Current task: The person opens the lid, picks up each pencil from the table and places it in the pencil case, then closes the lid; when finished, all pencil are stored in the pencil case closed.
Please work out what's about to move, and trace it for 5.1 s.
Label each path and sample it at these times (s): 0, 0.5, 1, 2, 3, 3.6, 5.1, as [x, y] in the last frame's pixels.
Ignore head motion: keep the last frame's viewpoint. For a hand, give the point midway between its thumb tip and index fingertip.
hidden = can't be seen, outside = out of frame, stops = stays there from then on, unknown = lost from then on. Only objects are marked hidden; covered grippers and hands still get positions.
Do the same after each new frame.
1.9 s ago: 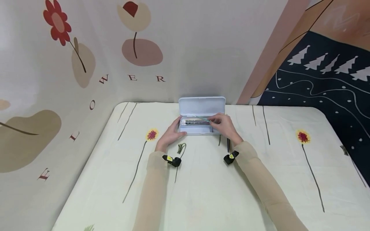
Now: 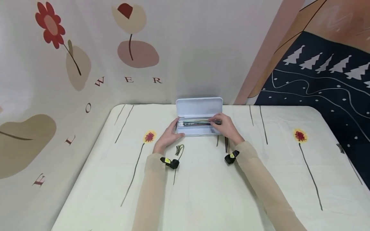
yellow pencil: [228, 141] [228, 141] [228, 141] [228, 136] [230, 135] [232, 131] [223, 126]
right hand: [205, 122] [215, 123] [224, 127] [223, 132] [226, 131] [227, 129] [223, 129]

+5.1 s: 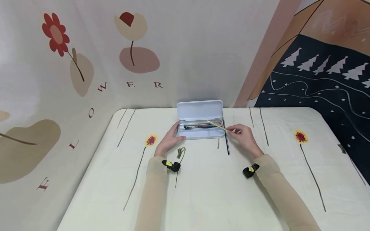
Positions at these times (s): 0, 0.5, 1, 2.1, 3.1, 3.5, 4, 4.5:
yellow pencil: [223, 128] [214, 128] [205, 127] [199, 128] stops
right hand: [224, 131] [214, 130] [204, 127] [197, 125] [205, 122] [212, 124] [220, 126] [221, 132]

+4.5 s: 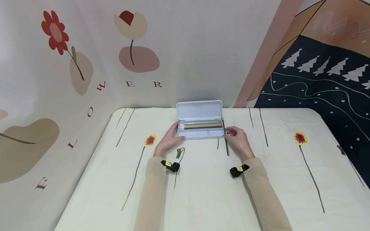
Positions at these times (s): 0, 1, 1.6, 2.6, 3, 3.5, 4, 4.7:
dark blue pencil: [226, 137] [230, 133] [234, 130] [222, 129] [217, 129] [212, 127] [203, 124] [199, 122]
right hand: [221, 132] [225, 130] [232, 131] [222, 132] [218, 131] [212, 128] [203, 124] [197, 121]

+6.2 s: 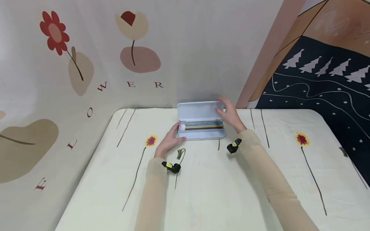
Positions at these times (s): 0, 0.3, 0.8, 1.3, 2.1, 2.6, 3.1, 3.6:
light blue pencil case: [201, 122] [201, 123] [201, 124] [202, 126] [201, 129] stops
left hand: [178, 129] [178, 129] [171, 116] [174, 117] [173, 125] [174, 130] [176, 133] [176, 133]
right hand: [212, 103] [212, 106] [213, 111] [215, 115] [218, 123] [218, 128] [218, 131] [217, 131]

